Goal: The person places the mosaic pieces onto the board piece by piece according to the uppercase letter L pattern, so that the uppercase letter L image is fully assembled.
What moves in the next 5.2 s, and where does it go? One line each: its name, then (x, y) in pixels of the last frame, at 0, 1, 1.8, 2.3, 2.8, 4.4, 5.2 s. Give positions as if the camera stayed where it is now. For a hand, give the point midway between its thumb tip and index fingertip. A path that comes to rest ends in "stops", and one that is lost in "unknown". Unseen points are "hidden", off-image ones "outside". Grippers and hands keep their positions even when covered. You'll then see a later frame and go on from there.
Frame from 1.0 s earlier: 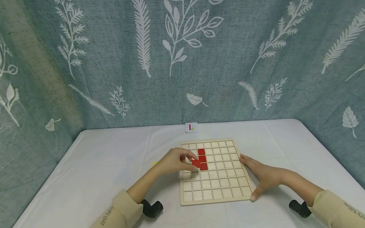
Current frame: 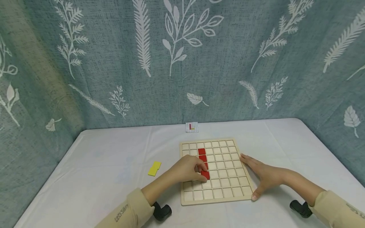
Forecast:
left hand: (199, 175) (199, 175) (206, 172) (201, 175) (184, 176) (148, 171) (148, 174)

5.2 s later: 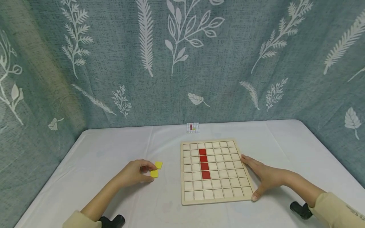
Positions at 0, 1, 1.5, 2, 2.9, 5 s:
yellow square mosaic tile: (154, 174) (154, 175) (154, 172) (165, 171) (191, 165) (215, 172)
left hand: (149, 173) (150, 175) (150, 172) (160, 171) (185, 165) (209, 172)

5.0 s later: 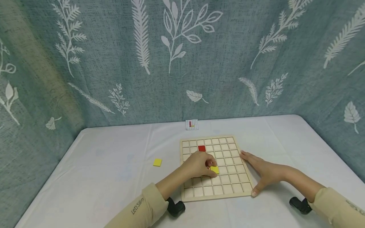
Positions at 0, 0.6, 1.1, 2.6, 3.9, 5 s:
left hand: (208, 170) (208, 169) (209, 166) (167, 164) (153, 161) (152, 163)

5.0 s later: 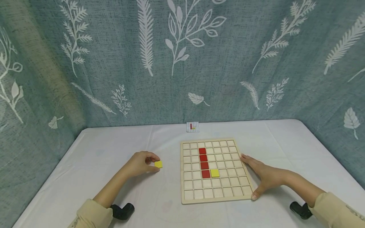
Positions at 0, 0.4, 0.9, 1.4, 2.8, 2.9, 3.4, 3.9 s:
yellow square mosaic tile: (159, 164) (159, 164) (160, 163) (161, 163) (195, 161) (198, 162) (212, 166) (220, 172)
left hand: (153, 164) (153, 164) (154, 164) (155, 163) (189, 162) (192, 162) (205, 167) (213, 171)

